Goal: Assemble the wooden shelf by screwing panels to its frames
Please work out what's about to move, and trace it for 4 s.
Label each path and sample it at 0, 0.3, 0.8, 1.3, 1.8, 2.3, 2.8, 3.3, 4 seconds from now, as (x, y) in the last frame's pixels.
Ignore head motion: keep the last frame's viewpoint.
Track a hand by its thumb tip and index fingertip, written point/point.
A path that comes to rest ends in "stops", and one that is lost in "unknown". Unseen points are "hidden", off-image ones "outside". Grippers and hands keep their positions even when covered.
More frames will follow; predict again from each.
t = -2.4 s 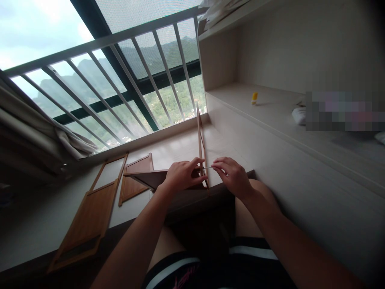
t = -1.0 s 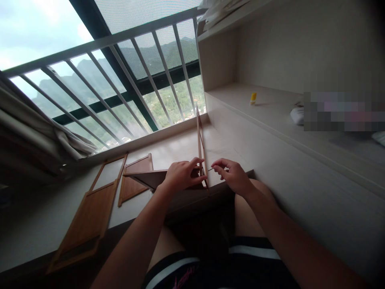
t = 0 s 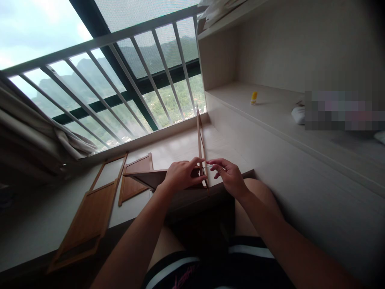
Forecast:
right hand: (215, 165)/(209, 163) (214, 164)/(209, 163) (213, 166)/(208, 166) (215, 166)/(210, 166) (214, 168)/(210, 168) (215, 169)/(210, 168) (213, 166)/(211, 171) (214, 167)/(212, 167) (215, 169)/(209, 168)

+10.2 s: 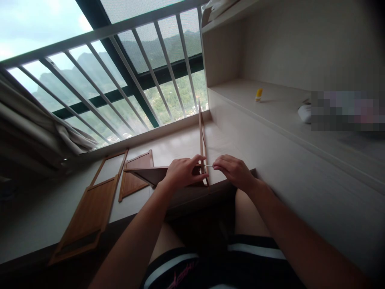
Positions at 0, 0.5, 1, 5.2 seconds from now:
right hand: (215, 169)/(213, 168) (215, 167)/(214, 169) (216, 163)/(215, 171) (293, 108)/(293, 104)

